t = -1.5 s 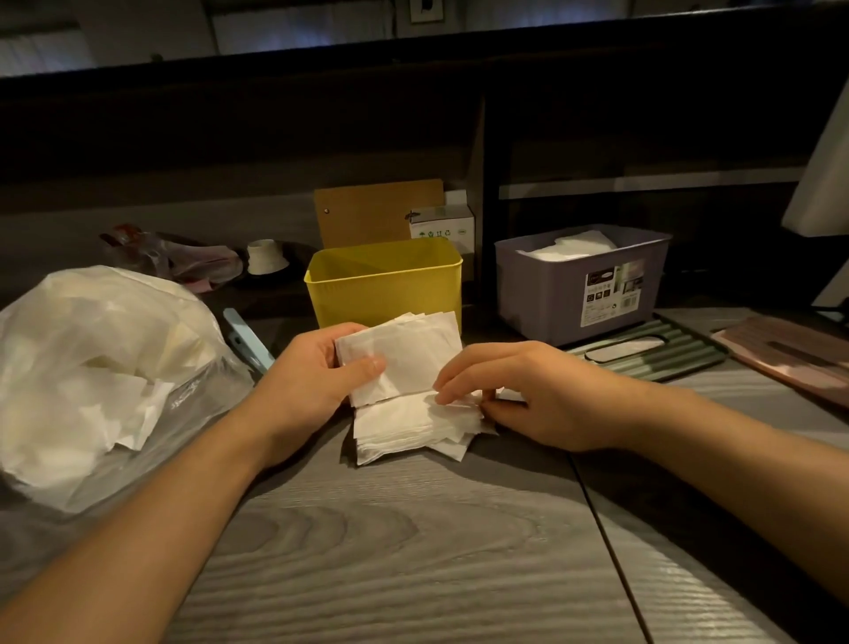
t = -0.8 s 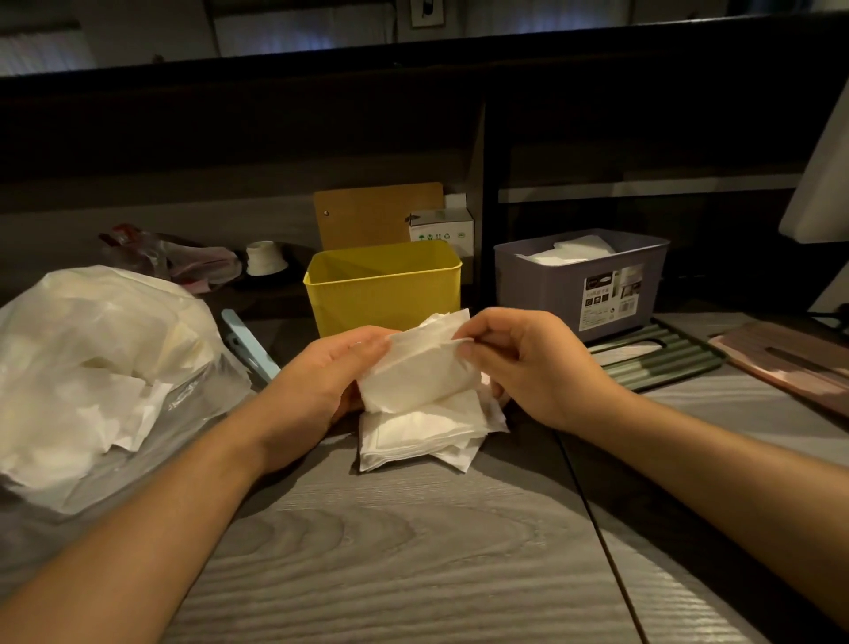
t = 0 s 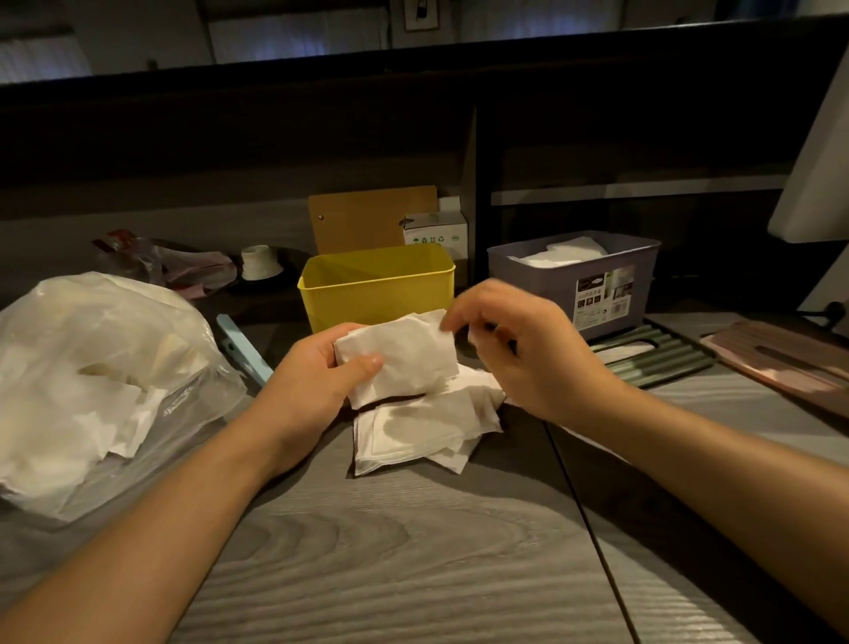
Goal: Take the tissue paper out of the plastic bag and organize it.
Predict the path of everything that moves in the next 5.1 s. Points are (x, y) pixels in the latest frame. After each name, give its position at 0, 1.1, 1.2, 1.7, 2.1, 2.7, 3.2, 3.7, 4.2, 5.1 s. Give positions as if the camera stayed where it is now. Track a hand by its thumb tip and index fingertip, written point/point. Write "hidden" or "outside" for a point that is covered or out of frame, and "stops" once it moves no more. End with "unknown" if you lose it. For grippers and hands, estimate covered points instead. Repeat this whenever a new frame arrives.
stack of white tissues: (401, 357) (401, 368) (403, 368) (401, 365) (398, 365) (401, 364) (407, 366) (408, 373) (412, 373) (380, 390)
left hand: (378, 357)/(393, 338) (383, 364)/(402, 353) (384, 365)/(403, 354) (381, 363)/(400, 351) (381, 361)/(398, 351) (386, 369)/(403, 358) (383, 365)/(403, 360) (395, 352)/(411, 338) (379, 346)/(408, 329) (381, 346)/(409, 338)
right hand: (475, 331)/(440, 327) (479, 421)/(422, 412) (471, 427)/(424, 422) (470, 422)/(454, 410) (466, 425)/(439, 405) (453, 404)/(459, 387) (459, 386)/(461, 368) (443, 357)/(436, 345) (485, 337)/(475, 353) (463, 335)/(455, 335)

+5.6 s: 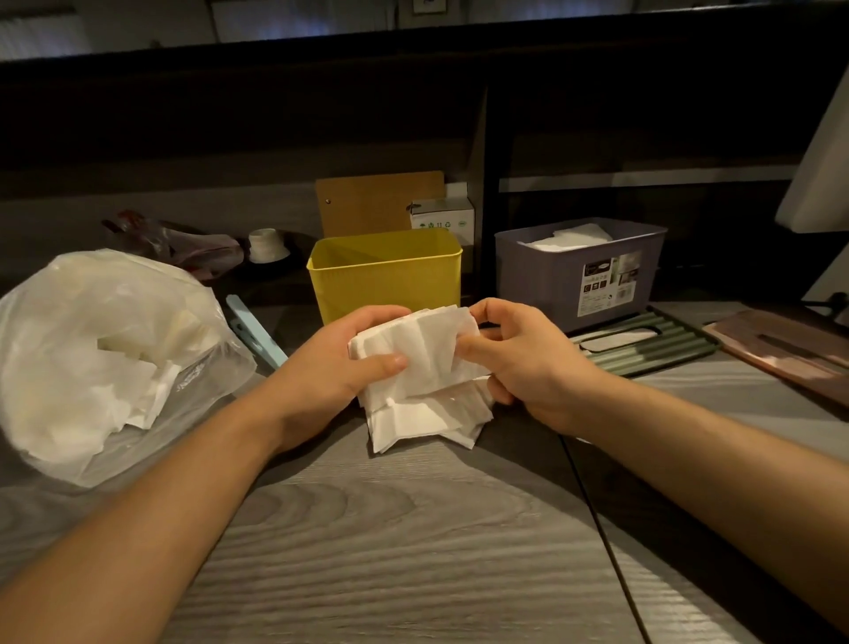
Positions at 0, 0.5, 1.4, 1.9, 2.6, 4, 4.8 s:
stack of white tissues: (414, 353) (409, 351) (388, 340) (402, 351) (415, 355) (400, 352) (397, 360)
loose white tissue sheets: (428, 420) (428, 420) (452, 376) (418, 449) (457, 408) (469, 419) (458, 428)
left hand: (408, 355)/(416, 313) (389, 345)/(405, 310) (395, 337)/(410, 317) (391, 325)/(412, 315) (410, 333)/(415, 312) (386, 343)/(404, 311) (384, 306)/(411, 308)
right hand: (451, 334)/(450, 330) (464, 346)/(459, 322) (482, 314)/(481, 323) (429, 391)/(429, 409) (456, 314)/(451, 323) (487, 379)/(455, 350) (426, 345)/(411, 336)

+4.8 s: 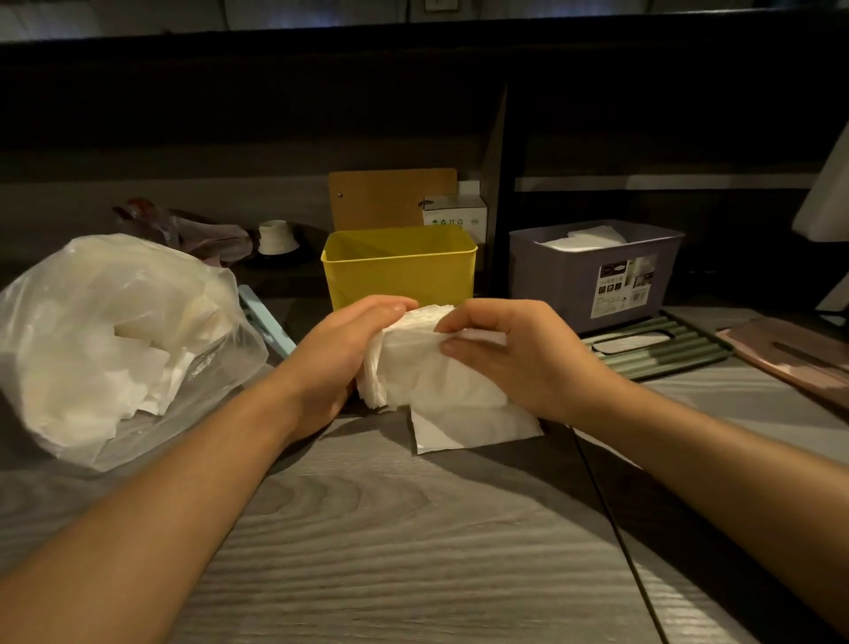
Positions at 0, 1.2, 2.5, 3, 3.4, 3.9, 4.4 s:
stack of white tissues: (411, 356) (406, 347) (425, 350) (415, 360) (421, 364) (418, 361) (429, 365)
loose white tissue sheets: (471, 426) (460, 423) (440, 444) (434, 368) (432, 378) (431, 399) hidden
left hand: (399, 300)/(427, 304) (394, 338)/(400, 296) (414, 365)/(431, 314) (406, 297)/(440, 310) (407, 301)/(443, 315) (412, 301)/(445, 309) (414, 365)/(439, 297)
right hand: (441, 342)/(426, 332) (541, 435)/(467, 417) (447, 440)/(447, 425) (460, 355)/(417, 285) (451, 359)/(412, 273) (450, 348)/(407, 280) (443, 362)/(440, 261)

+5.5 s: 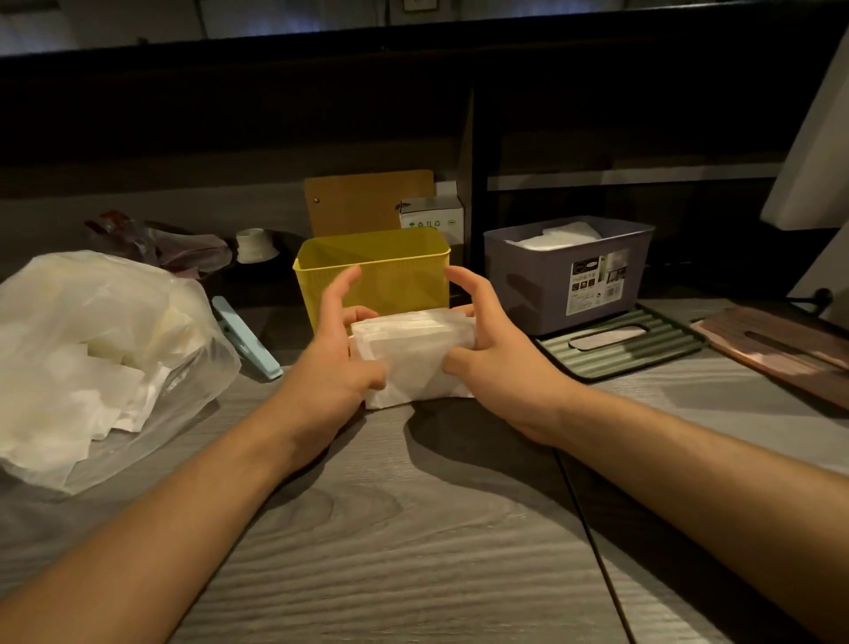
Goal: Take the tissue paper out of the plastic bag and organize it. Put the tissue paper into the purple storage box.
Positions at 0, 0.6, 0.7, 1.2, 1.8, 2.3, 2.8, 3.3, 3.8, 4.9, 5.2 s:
stack of white tissues: (415, 357) (422, 355) (427, 364) (438, 367) (417, 357) (431, 347) (433, 363) (562, 183) (587, 221) stops
left hand: (387, 379)/(362, 258) (384, 343)/(371, 269) (390, 352)/(389, 292) (418, 338)/(422, 313) (411, 364)/(393, 266) (418, 362)/(417, 306) (420, 330)/(424, 312) (408, 333)/(426, 330) (408, 340)/(425, 337) (410, 347)/(430, 341) (412, 349)/(430, 343)
right hand: (439, 364)/(435, 260) (446, 355)/(442, 271) (451, 362)/(434, 295) (418, 333)/(437, 218) (451, 352)/(450, 258) (445, 330)/(465, 254) (427, 339)/(455, 250) (567, 186)/(598, 127) (597, 218)/(594, 210) (603, 210)/(588, 193) (603, 208)/(589, 185)

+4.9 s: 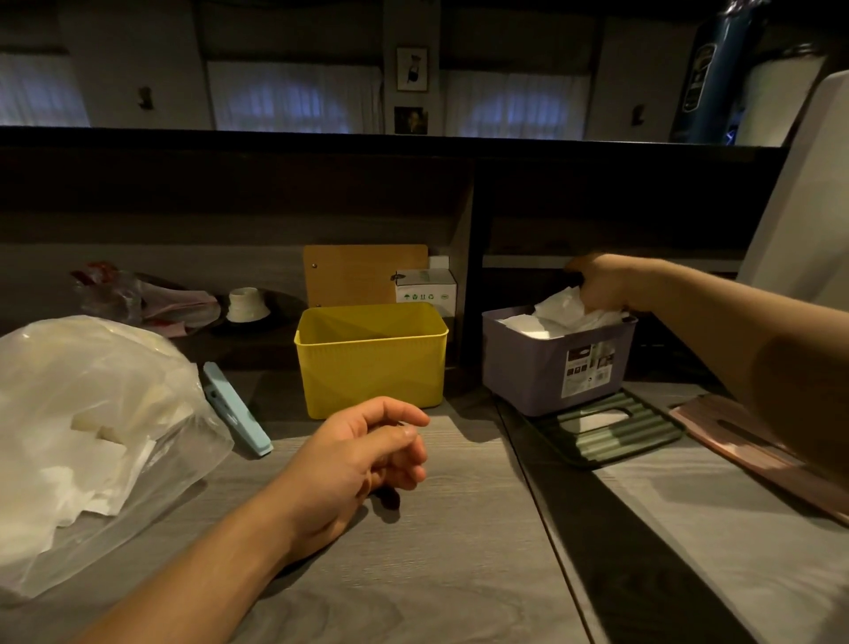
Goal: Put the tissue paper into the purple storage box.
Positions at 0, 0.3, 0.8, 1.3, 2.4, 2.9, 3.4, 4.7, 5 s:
stack of white tissues: (573, 311) (569, 311) (559, 324) hidden hidden hidden (571, 310) stops
translucent plastic bag: (93, 444) (93, 444) (93, 444) (93, 444) (45, 411) (38, 428) (16, 430) (65, 425) (65, 425)
messy pile of white tissues: hidden hidden hidden hidden hidden (103, 505) (274, 504) (365, 527) (410, 524)
folded white tissue: hidden hidden hidden hidden hidden hidden hidden (318, 456) (369, 429)
left hand: (411, 431)/(430, 424) (413, 432)/(430, 426) (409, 432)/(428, 426) (384, 410)/(409, 408) outside outside (166, 540)/(183, 480) (310, 466)/(305, 451) (376, 413)/(369, 411)
right hand: (586, 298)/(571, 280) (586, 295)/(572, 273) (566, 321)/(565, 329) (492, 302)/(475, 307) outside/(31, 443) (40, 503)/(67, 486) (245, 505)/(239, 447) (369, 466)/(346, 443) (423, 458)/(408, 459)

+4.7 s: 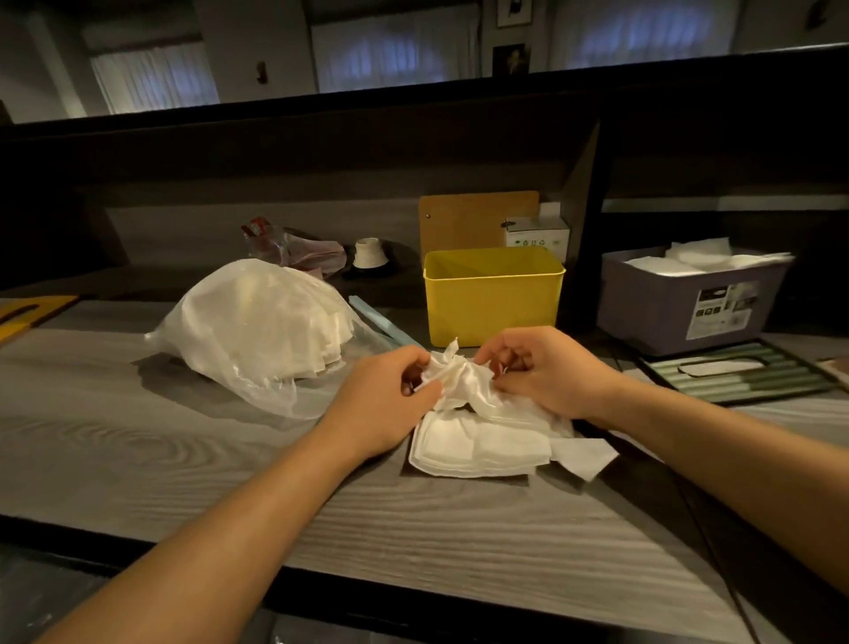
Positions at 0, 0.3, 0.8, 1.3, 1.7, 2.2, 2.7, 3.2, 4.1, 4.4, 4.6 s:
messy pile of white tissues: (488, 430) (534, 431) (537, 446) stops
folded white tissue: (448, 372) (490, 354) (481, 340) (481, 318) (496, 345) (498, 347) (491, 339) (477, 334) (471, 339) stops
crumpled white tissue: hidden hidden (544, 407) (544, 407) (544, 407) (544, 407) (544, 407) (544, 407) (530, 344) (519, 359) (521, 363)
left hand: (442, 378)/(437, 367) (497, 340)/(490, 340) (481, 323)/(475, 297) (466, 306)/(460, 289) (507, 368)/(488, 289) (477, 343)/(474, 293) (476, 340)/(473, 309) (471, 338)/(471, 335) (475, 331)/(486, 318) (487, 337)/(491, 322) (485, 344)/(491, 324)
right hand: (491, 384)/(471, 363) (540, 381)/(528, 379) (541, 336)/(525, 331) (503, 329)/(499, 323) (493, 346)/(494, 327) (510, 331)/(507, 306) (504, 342)/(505, 324) (521, 308)/(528, 293) (538, 302)/(525, 289) (525, 314)/(512, 296) (515, 318)/(510, 300)

